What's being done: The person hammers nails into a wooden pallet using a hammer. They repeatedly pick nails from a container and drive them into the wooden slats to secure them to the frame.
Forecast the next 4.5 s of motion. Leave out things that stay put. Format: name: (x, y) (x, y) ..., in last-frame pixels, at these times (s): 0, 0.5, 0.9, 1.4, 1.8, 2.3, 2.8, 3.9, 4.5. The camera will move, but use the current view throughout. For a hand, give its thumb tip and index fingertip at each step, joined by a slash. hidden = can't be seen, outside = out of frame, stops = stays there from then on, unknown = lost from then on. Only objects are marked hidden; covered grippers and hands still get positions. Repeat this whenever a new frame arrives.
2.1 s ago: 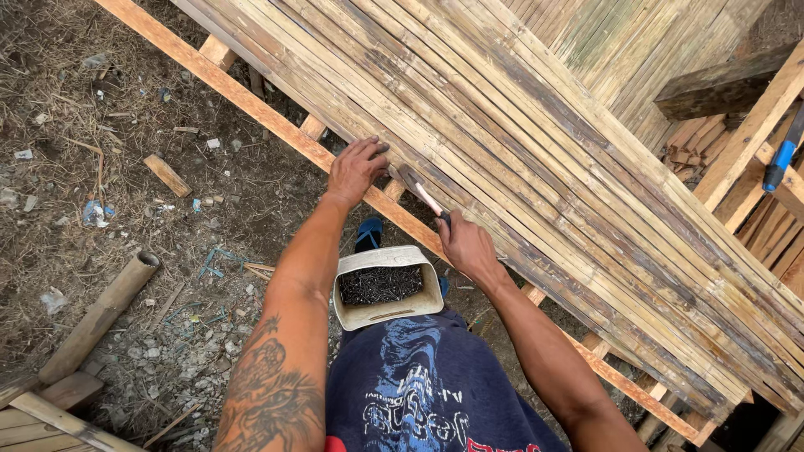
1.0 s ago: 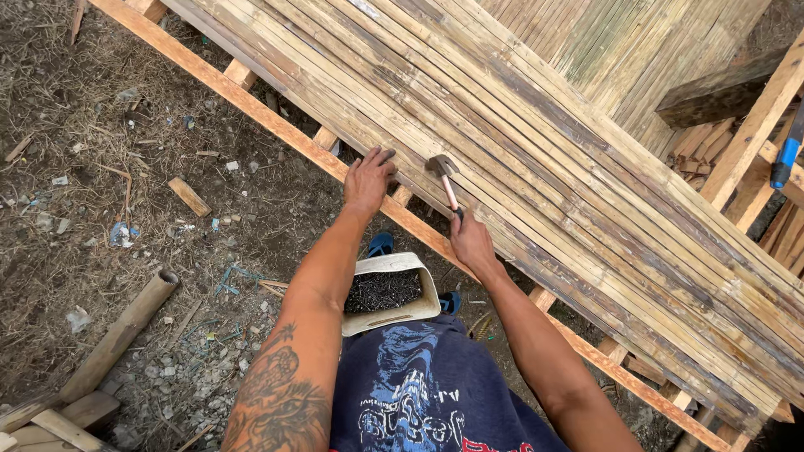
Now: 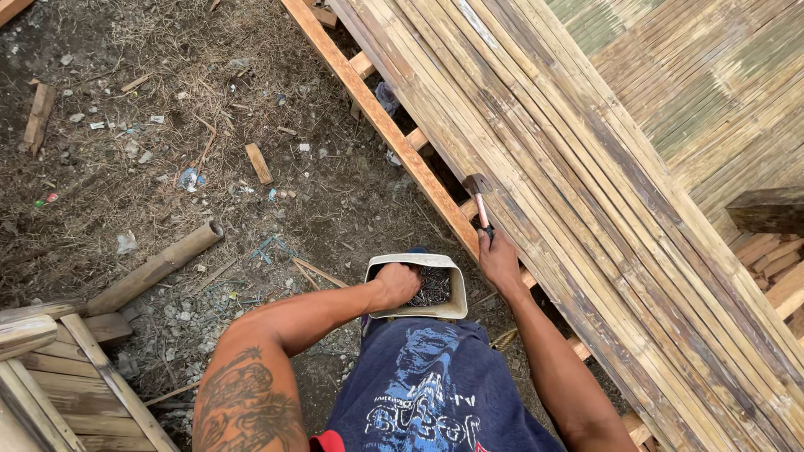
claw hammer with black grip: (481, 207) (473, 200) (468, 178) (448, 138) (458, 133) (524, 136) (443, 159) (627, 306) (663, 339)
left hand: (412, 288)/(407, 287) (437, 262)/(436, 257) (426, 134)/(425, 128) (424, 135)/(425, 121) (414, 139)/(418, 113) (406, 150)/(419, 115) (412, 139)/(420, 110) (633, 259)/(652, 246) (613, 307)/(630, 299)
right hand: (481, 233)/(488, 242) (476, 224)/(483, 234) (471, 203)/(474, 219) (456, 174)/(463, 183) (461, 165)/(460, 179) (485, 166)/(482, 162) (451, 176)/(456, 184) (610, 315)/(607, 318) (640, 352)/(663, 351)

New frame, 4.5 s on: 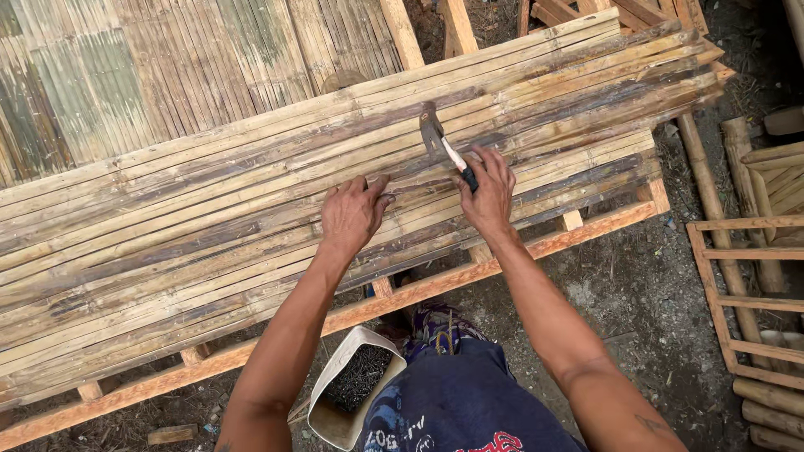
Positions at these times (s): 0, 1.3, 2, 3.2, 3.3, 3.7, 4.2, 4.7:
claw hammer with black grip: (450, 151) (591, 190) (588, 177) (589, 171) (582, 173) (587, 214) (618, 235) (588, 236)
left hand: (386, 201)/(386, 177) (496, 233)/(508, 217) (473, 333)/(472, 337) (560, 228)/(562, 219) (569, 205)/(568, 196) (557, 198)/(557, 193) (552, 202)/(562, 185) (528, 285)/(530, 287)
right hand: (456, 179)/(463, 156) (573, 211)/(583, 207) (567, 200)/(575, 199) (567, 196)/(573, 197) (560, 195)/(566, 195) (586, 238)/(583, 236) (614, 257)/(608, 244) (593, 253)/(585, 254)

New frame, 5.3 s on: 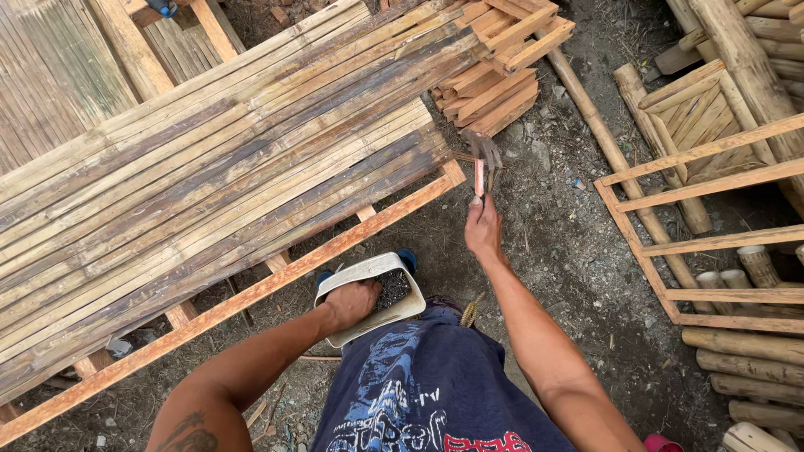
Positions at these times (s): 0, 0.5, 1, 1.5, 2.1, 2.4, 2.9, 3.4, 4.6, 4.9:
claw hammer with black grip: (480, 173) (424, 208) (418, 212) (413, 227) (406, 199) (404, 214) (427, 219) (327, 236) (326, 251) (360, 273)
left hand: (366, 294)/(369, 287) (400, 313)/(405, 300) (370, 210)/(369, 206) (379, 217)/(374, 213) (363, 217)/(361, 191) (388, 318)/(398, 313) (383, 327)/(384, 322) (280, 236)/(274, 234) (294, 253)/(283, 223) (296, 255)/(302, 244)
right hand: (479, 202)/(476, 204) (436, 228)/(441, 232) (436, 236)/(439, 240) (422, 245)/(423, 235) (427, 227)/(428, 231) (422, 236)/(431, 236) (444, 239)/(451, 241) (349, 249)/(355, 250) (339, 269)/(350, 262) (345, 282)/(345, 268)

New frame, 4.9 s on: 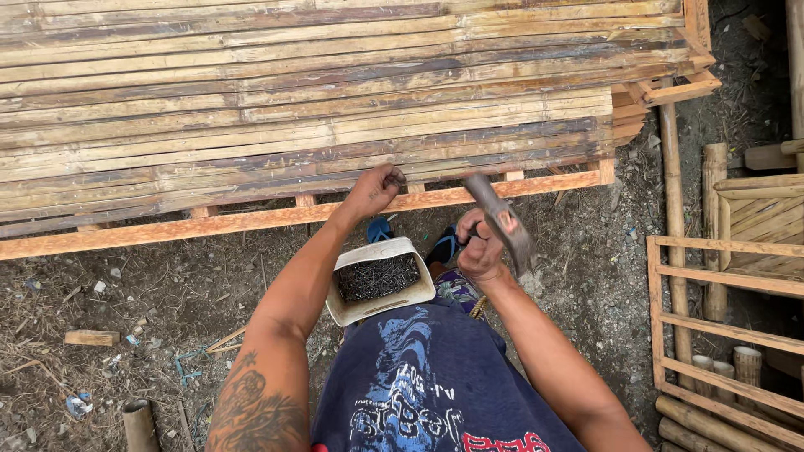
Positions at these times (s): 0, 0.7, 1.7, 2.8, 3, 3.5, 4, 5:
claw hammer with black grip: (492, 226) (411, 193) (383, 194) (405, 168) (366, 161) (368, 168) (370, 192) (336, 179)
left hand: (394, 187)/(402, 179) (390, 274)/(392, 274) (339, 176)/(333, 168) (324, 203)/(308, 176) (328, 206)/(314, 182) (326, 203)/(313, 179) (356, 260)/(364, 259) (297, 239)/(297, 224)
right hand: (478, 229)/(472, 217) (426, 213)/(437, 217) (403, 203)/(410, 209) (398, 195)/(393, 186) (387, 187)/(398, 190) (384, 206)/(386, 203) (388, 209)/(403, 203) (352, 197)/(366, 193)

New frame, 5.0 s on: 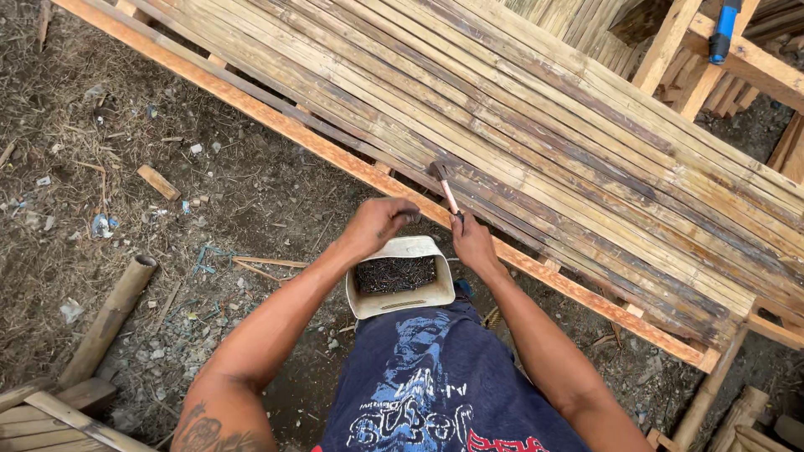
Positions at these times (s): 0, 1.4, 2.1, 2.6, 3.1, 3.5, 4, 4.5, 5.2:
claw hammer with black grip: (448, 193) (438, 202) (456, 228) (416, 180) (432, 181) (412, 183) (406, 178) (387, 166) (388, 167)
left hand: (406, 220)/(414, 209) (387, 154)/(388, 139) (387, 156)/(388, 129) (389, 153)/(391, 128) (376, 173)/(384, 163) (341, 269)/(340, 269) (351, 224)/(361, 221) (363, 137)/(365, 129) (360, 144)/(364, 129)
right hand: (453, 216)/(462, 219) (429, 208)/(439, 190) (434, 224)/(430, 211) (421, 207)/(429, 212) (424, 205)/(429, 215) (410, 205)/(420, 216) (402, 198)/(412, 210) (388, 191)/(397, 203) (385, 190)/(393, 201)

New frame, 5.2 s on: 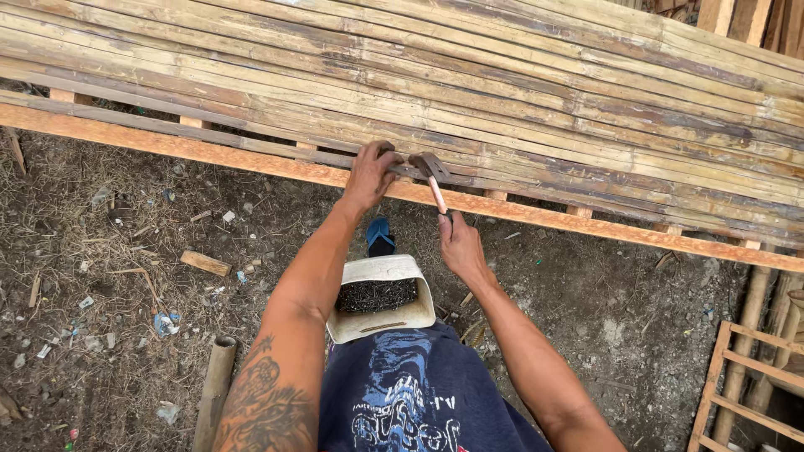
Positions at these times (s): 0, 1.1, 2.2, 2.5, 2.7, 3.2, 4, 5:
claw hammer with black grip: (436, 191) (464, 228) (432, 181) (438, 182) (438, 188) (391, 181) (368, 151) (363, 167)
left hand: (396, 171)/(397, 153) (376, 165)/(373, 134) (379, 224)/(382, 222) (361, 271)/(360, 271) (360, 273)/(360, 275) (330, 183)/(337, 169) (322, 147)/(320, 129) (320, 167)/(311, 133)
right hand: (441, 216)/(449, 224) (434, 217)/(439, 213) (434, 207)/(443, 214) (437, 207)/(449, 214) (435, 210)/(445, 216) (398, 208)/(409, 213) (380, 186)/(390, 193) (375, 189)/(386, 195)

